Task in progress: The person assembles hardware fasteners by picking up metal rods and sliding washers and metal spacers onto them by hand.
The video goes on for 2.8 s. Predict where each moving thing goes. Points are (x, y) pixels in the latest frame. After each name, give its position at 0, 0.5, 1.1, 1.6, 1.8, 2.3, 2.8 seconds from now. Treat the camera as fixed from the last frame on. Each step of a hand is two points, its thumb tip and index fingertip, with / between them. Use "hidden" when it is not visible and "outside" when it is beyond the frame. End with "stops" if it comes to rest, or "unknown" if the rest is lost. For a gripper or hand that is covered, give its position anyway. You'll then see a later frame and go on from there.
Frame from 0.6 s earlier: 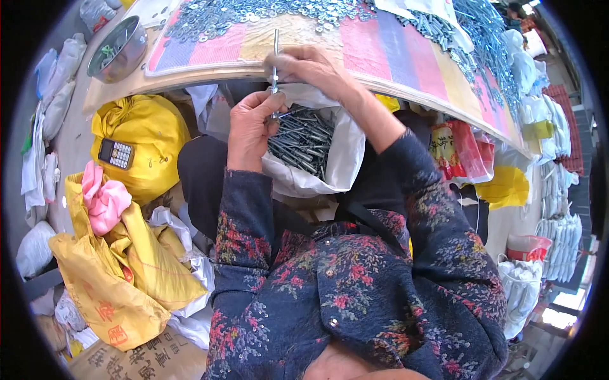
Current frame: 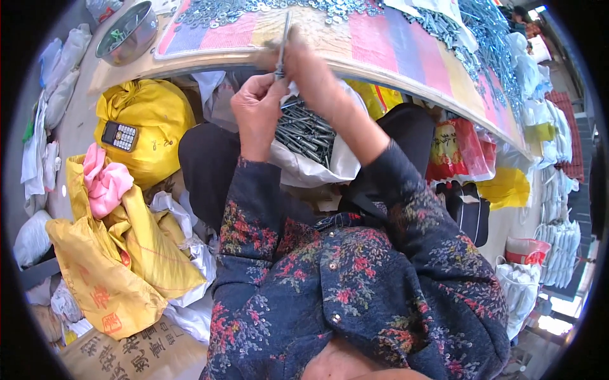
metal bolt with washer and spacer: (282, 59) (237, 94) hidden hidden hidden hidden hidden
left hand: (278, 81)/(277, 78) (237, 85)/(239, 88) (168, 139)/(170, 135) (183, 179)/(184, 177) (166, 155)/(167, 160) (186, 123)/(173, 126) (247, 99)/(240, 91)
right hand: (285, 43)/(266, 60) (254, 92)/(248, 70) (299, 126)/(300, 119) (315, 135)/(315, 130) (320, 131)/(317, 125) (469, 79)/(464, 75) (455, 37)/(458, 41)

